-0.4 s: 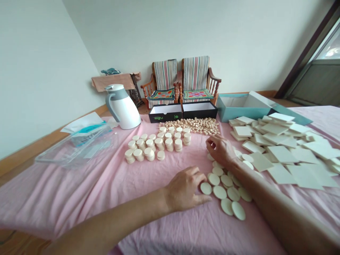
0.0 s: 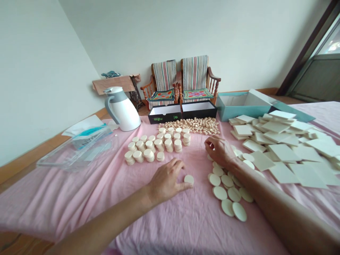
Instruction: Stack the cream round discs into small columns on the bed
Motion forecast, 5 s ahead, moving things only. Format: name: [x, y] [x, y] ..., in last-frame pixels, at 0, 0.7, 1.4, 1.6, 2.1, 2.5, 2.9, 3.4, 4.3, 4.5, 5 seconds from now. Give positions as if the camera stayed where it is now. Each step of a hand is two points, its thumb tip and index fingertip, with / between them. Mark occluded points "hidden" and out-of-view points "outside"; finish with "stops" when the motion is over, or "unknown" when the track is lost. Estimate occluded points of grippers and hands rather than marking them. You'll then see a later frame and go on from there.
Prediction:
cream round disc: [189, 181] [158, 152] [160, 156] [160, 156] [160, 155] [160, 155] [160, 155] [160, 155] hidden hidden hidden
cream round disc: [215, 180] [215, 180] [215, 180] [215, 180] [215, 180] [215, 180] [186, 169] [180, 169] [160, 154] stops
cream round disc: hidden hidden hidden hidden hidden hidden [212, 179] [212, 179] [212, 179] [212, 179] [186, 164]
left hand: [193, 188]/[187, 173] [159, 155]/[161, 152] [160, 158]/[164, 156] [160, 158]/[165, 156] [178, 167]/[180, 159] [218, 187]/[220, 181] [186, 174]/[192, 165] [180, 171]/[184, 166] [184, 165]/[187, 163] [208, 184]/[211, 176] [186, 169]/[191, 163]

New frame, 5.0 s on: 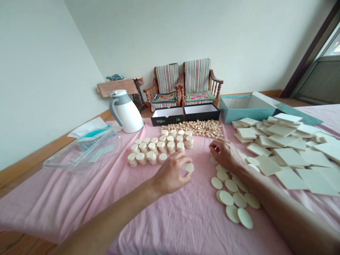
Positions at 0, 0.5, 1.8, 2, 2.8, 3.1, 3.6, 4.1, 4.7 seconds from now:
cream round disc: [189, 167] [162, 155] [162, 156] [162, 156] hidden hidden hidden hidden hidden
cream round disc: [217, 183] [217, 183] [217, 183] [217, 182] [160, 152] [159, 154] [162, 155] stops
left hand: [189, 172]/[194, 166] [161, 158]/[167, 154] [198, 180]/[202, 174] [219, 190]/[218, 180] [159, 156]/[165, 147] [158, 156]/[162, 149] [152, 168]/[157, 168] [154, 167]/[159, 167] [159, 160]/[170, 157]

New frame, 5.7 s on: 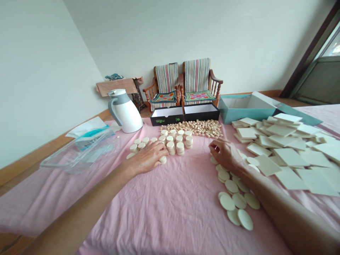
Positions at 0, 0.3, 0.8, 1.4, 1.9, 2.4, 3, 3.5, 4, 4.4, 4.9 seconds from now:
cream round disc: [227, 203] [227, 203] [224, 201] [157, 152] [162, 157] [160, 154] stops
cream round disc: [222, 196] [222, 196] [222, 196] [222, 196] [222, 196] [228, 202] [178, 163] [176, 161] [175, 160] stops
left hand: [163, 162]/[168, 158] [202, 195]/[208, 186] [226, 209]/[228, 198] [161, 155]/[160, 150] [169, 158]/[173, 154] [233, 218]/[231, 204] [181, 165]/[182, 162] [178, 163]/[177, 164] [177, 165]/[181, 166] [195, 169]/[199, 170] [211, 165]/[213, 166]

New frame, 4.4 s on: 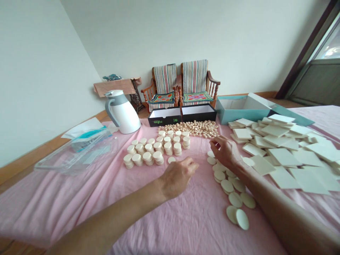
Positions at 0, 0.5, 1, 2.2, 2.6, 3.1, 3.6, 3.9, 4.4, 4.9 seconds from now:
cream round disc: [211, 161] [210, 163] [175, 160] [172, 160] [172, 160] hidden hidden hidden hidden hidden
cream round disc: [211, 154] [211, 154] [211, 154] [201, 166] [200, 172] [173, 158] stops
left hand: [192, 170]/[196, 171] [208, 166]/[210, 166] [170, 164]/[181, 158] [204, 169]/[201, 163] [199, 175]/[201, 173] [172, 160]/[174, 158] [162, 174]/[168, 172] [162, 175]/[168, 173] [161, 176]/[167, 174] [162, 175]/[170, 171]
right hand: [212, 144]/[211, 146] [213, 144]/[213, 147] [211, 146]/[210, 149] [216, 142]/[215, 145] [215, 144]/[215, 147] [214, 144]/[213, 148] [198, 153]/[192, 152] [186, 165]/[178, 161] [183, 167]/[175, 165] [180, 166]/[173, 161]

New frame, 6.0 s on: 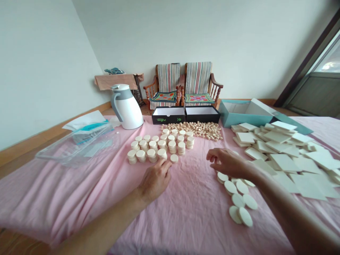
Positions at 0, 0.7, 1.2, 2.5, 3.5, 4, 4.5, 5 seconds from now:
cream round disc: hidden [202, 172] [185, 163] [174, 157] [174, 157] hidden hidden hidden
cream round disc: hidden hidden hidden [225, 168] [182, 156] [173, 156] stops
left hand: [167, 170]/[174, 168] [168, 169]/[173, 169] [168, 169]/[174, 169] [167, 168]/[176, 160] [168, 171]/[177, 167] [168, 170]/[171, 174] stops
right hand: [214, 163]/[209, 162] [203, 175]/[200, 170] [188, 166]/[184, 162] [226, 170]/[219, 168] [184, 159]/[182, 158] [185, 157]/[180, 156] unknown

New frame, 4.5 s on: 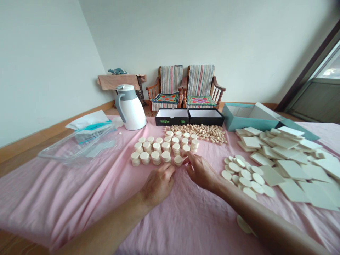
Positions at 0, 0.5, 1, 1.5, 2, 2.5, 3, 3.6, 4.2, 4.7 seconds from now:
cream round disc: [226, 175] [226, 175] [220, 174] [213, 173] [206, 171] [182, 158] [178, 158] [178, 158] hidden hidden
cream round disc: hidden hidden hidden hidden hidden hidden hidden [222, 165] [179, 156] [178, 157]
left hand: [170, 175]/[176, 177] [171, 174]/[176, 175] [171, 173]/[176, 175] [171, 173]/[176, 175] [171, 174]/[176, 175] [172, 173]/[182, 167] [171, 173]/[180, 168] [172, 173]/[180, 168] [172, 173]/[180, 171] [172, 173]/[181, 168]

